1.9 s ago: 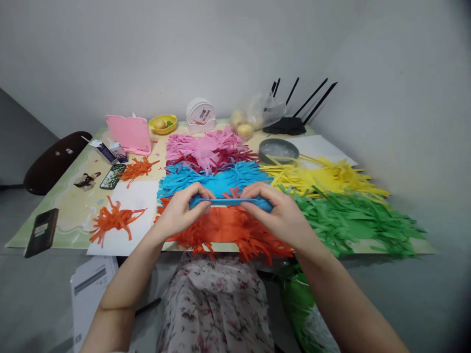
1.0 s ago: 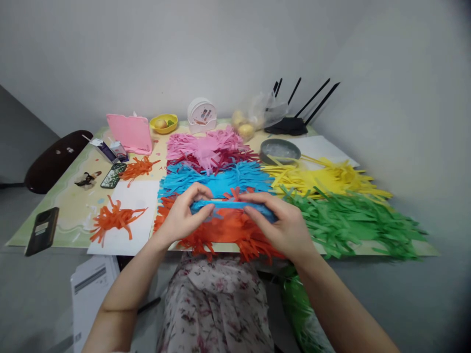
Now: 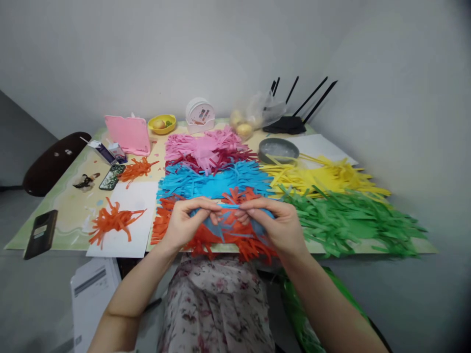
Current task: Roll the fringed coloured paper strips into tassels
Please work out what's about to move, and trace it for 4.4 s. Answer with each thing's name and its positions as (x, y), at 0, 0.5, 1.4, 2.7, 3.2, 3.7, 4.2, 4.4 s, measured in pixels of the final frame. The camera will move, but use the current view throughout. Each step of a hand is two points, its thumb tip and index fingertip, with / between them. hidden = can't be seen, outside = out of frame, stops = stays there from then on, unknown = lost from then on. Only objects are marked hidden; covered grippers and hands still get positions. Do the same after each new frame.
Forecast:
blue fringed paper strip: (229, 207) (227, 208) (227, 209) (235, 221) (245, 196) (215, 196) (215, 200) (215, 202)
small clear bead: hidden hidden hidden hidden hidden hidden (276, 139) (244, 162)
left hand: (216, 207)/(223, 211) (219, 210)/(224, 207) (215, 210)/(222, 212) (221, 208)/(229, 209) (229, 187)/(236, 184) (205, 186)/(208, 194) (213, 185)/(213, 188) (216, 188)/(218, 191)
right hand: (243, 208)/(240, 210) (243, 210)/(236, 212) (241, 213)/(232, 214) (229, 220)/(225, 218) (242, 187)/(236, 186) (265, 142)/(269, 139) (273, 142)/(271, 143) (248, 162)/(244, 161)

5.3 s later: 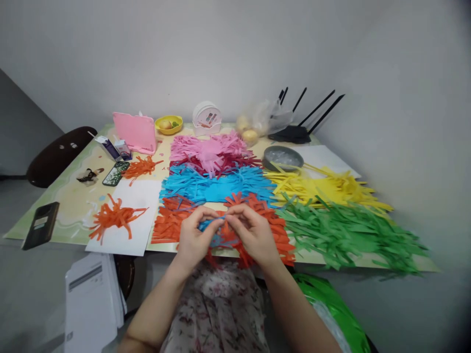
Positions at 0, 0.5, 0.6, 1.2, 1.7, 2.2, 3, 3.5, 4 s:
blue fringed paper strip: (213, 230) (221, 241) (225, 241) (209, 229) (93, 181) (128, 164) (136, 169) stops
blue fringed paper strip: hidden hidden hidden hidden hidden hidden (222, 187) (196, 159) (188, 168)
left hand: (222, 219)/(220, 221) (223, 222)/(220, 219) (228, 225)/(223, 220) (219, 221)/(218, 219) (91, 168)/(92, 167) (156, 154)/(153, 149) (218, 187)/(221, 187) (172, 156)/(174, 155) (189, 187)/(192, 186)
right hand: (225, 216)/(224, 220) (226, 218)/(227, 222) (230, 216)/(230, 223) (228, 213)/(230, 223) (226, 213)/(224, 208) (239, 202)/(236, 202) (224, 199)/(221, 199) (223, 189)/(221, 179) (221, 203)/(227, 181)

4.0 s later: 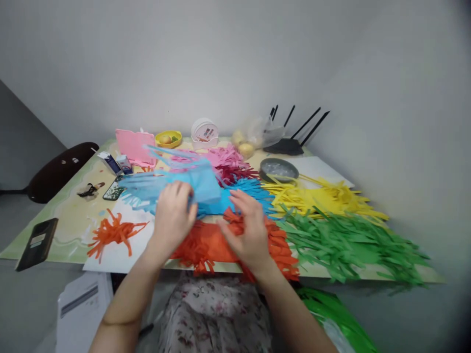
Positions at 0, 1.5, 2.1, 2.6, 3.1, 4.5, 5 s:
blue fringed paper strip: (190, 183) (234, 225) (233, 226) (238, 224) (239, 226) stops
left hand: (191, 202)/(193, 200) (215, 241)/(225, 210) (226, 234)/(214, 237) (221, 222)/(223, 224) (224, 226)/(211, 234) (228, 223)/(225, 225) (220, 227)/(219, 238)
right hand: (223, 216)/(227, 196) (277, 231)/(262, 242) (246, 234)/(247, 238) (261, 228)/(254, 230) (263, 234)/(257, 241) (254, 229)/(252, 232) (265, 235)/(254, 237)

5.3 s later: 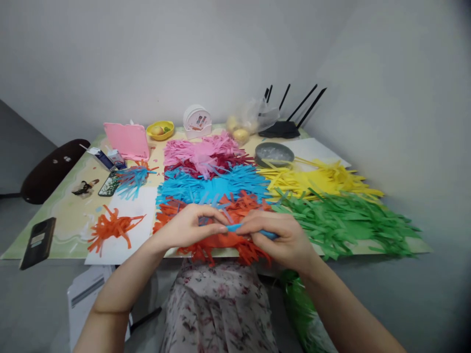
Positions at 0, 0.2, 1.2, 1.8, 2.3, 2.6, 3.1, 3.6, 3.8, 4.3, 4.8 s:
blue fringed paper strip: (233, 228) (235, 226) (228, 220) (225, 224) (241, 242) (243, 224) (212, 193) (211, 194) (211, 195) (209, 211) (201, 230)
small clear bead: hidden hidden hidden hidden hidden hidden hidden hidden (264, 140) (213, 200) (213, 217)
left hand: (224, 228)/(225, 231) (223, 226)/(221, 229) (210, 218)/(215, 223) (219, 224)/(222, 227) (215, 224)/(226, 222) (229, 211)/(240, 206) (198, 183)/(198, 184) (203, 185)/(201, 187) (205, 186)/(202, 189) (209, 204)/(211, 205) (209, 220)/(212, 221)
right hand: (253, 230)/(237, 237) (246, 235)/(229, 226) (250, 226)/(233, 231) (243, 243)/(226, 234) (227, 234)/(225, 236) (232, 214)/(227, 214) (265, 139)/(262, 143) (264, 143)/(266, 142) (261, 144)/(260, 145) (216, 201)/(218, 198) (215, 218)/(216, 213)

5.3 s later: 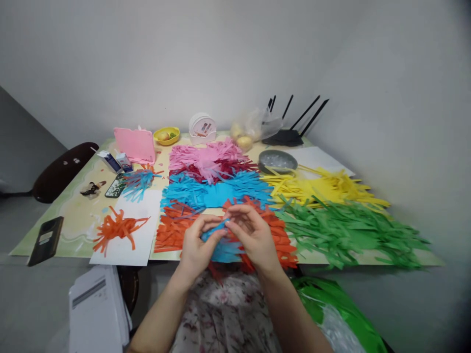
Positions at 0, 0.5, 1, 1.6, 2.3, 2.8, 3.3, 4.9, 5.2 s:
blue fringed paper strip: (220, 240) (217, 243) (203, 236) (112, 237) (115, 234) stops
pink fringed paper strip: (208, 162) (208, 162) (208, 162) (208, 162) (208, 162) (194, 147) (202, 149) stops
left hand: (225, 228)/(221, 224) (224, 229)/(222, 226) (195, 225)/(198, 225) (134, 226)/(137, 225) (206, 172)/(208, 169) (183, 140)/(183, 137) (217, 174)/(218, 173) stops
right hand: (225, 222)/(228, 213) (224, 220)/(225, 226) (220, 223)/(221, 225) (221, 222)/(219, 217) (227, 170)/(223, 169) (224, 177)/(222, 176) (226, 172)/(227, 175) (221, 175)/(221, 172) (221, 175)/(221, 172)

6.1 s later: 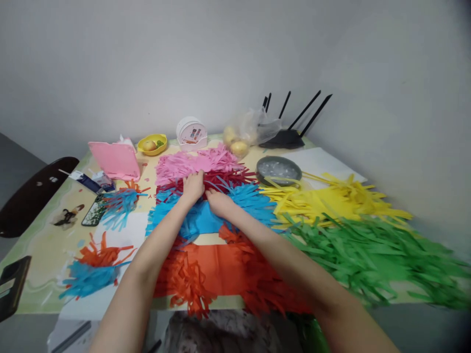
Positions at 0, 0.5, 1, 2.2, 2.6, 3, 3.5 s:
dark red fringed paper strip: (210, 180) (190, 181) (131, 147) outside outside hidden hidden
left hand: (200, 184)/(204, 177) (173, 167)/(176, 162) (100, 138)/(104, 129) (197, 250)/(195, 246) (198, 259)/(209, 249) (193, 282)/(205, 300) (209, 299)/(212, 271)
right hand: (205, 203)/(206, 197) (203, 188)/(205, 186) (225, 187)/(224, 178) (240, 259)/(241, 257) (269, 269)/(242, 251) (282, 278)/(262, 296) (287, 287)/(250, 304)

